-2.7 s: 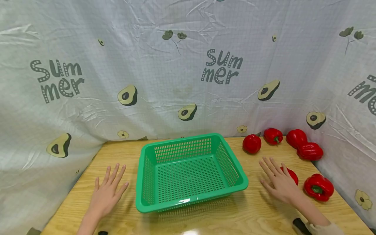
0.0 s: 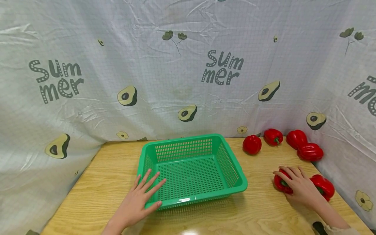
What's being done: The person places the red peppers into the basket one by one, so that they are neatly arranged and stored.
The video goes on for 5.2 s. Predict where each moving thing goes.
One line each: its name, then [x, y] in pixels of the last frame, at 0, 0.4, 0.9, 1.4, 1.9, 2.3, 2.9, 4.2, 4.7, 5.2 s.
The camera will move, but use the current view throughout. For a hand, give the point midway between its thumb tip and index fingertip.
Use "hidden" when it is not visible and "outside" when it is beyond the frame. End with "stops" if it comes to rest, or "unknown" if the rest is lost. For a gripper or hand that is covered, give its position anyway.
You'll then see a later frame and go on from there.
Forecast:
red bell pepper: [286, 180] [285, 181] [283, 181] [274, 176] [268, 172] [258, 168] [241, 157] [214, 150] [212, 152] [211, 154]
right hand: [276, 184] [278, 184] [277, 183] [270, 177] [264, 172] [253, 168] [236, 157] [206, 152] [204, 156] [203, 158]

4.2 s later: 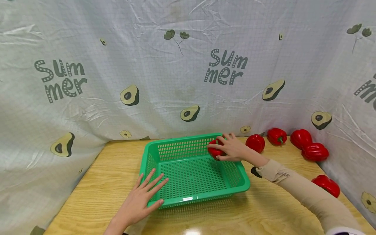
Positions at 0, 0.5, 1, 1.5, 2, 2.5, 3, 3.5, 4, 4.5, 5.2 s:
right hand: [209, 152] [206, 156] [205, 157] [206, 157] [206, 155] [211, 155] [225, 159] [245, 169] [269, 176] [286, 181] [296, 189]

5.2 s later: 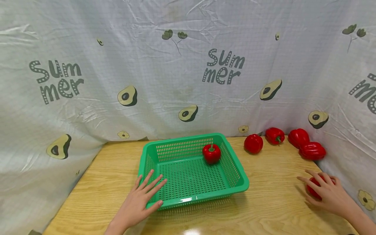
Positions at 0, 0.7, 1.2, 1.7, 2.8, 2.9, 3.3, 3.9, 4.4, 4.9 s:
red bell pepper: [322, 187] [321, 187] [316, 185] [299, 179] [274, 170] [272, 170] [260, 165] [238, 161] [228, 159] [221, 158]
right hand: [295, 188] [308, 192] [307, 190] [288, 181] [267, 171] [265, 170] [253, 165] [230, 162] [220, 161] [214, 160]

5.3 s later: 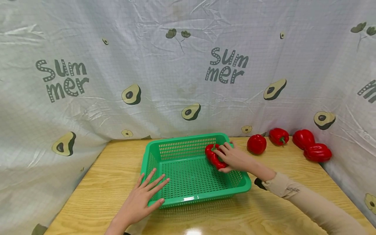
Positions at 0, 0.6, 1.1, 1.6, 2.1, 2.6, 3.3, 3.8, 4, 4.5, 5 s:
right hand: [213, 161] [212, 163] [212, 165] [212, 165] [220, 162] [233, 157] [249, 149] [255, 143] [256, 142] [252, 140] [252, 143]

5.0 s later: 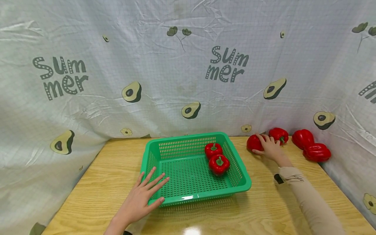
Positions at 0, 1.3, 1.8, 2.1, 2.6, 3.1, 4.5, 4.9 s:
red bell pepper: [256, 144] [256, 146] [256, 149] [255, 150] [253, 151] [253, 151] [242, 153] [238, 154]
right hand: [252, 142] [253, 146] [251, 149] [249, 150] [249, 152] [252, 153] [238, 155] [235, 155]

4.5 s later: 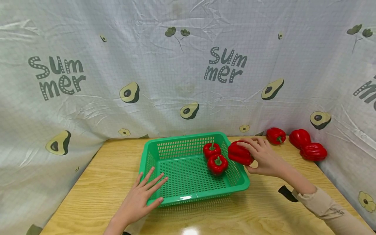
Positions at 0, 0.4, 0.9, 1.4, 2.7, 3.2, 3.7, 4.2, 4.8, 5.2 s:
red bell pepper: [241, 153] [237, 153] [228, 150] [213, 145] [196, 145] [196, 146] [195, 150] [195, 153] stops
right hand: [237, 155] [234, 155] [221, 150] [207, 145] [188, 143] [188, 145] [187, 149] [186, 156] stops

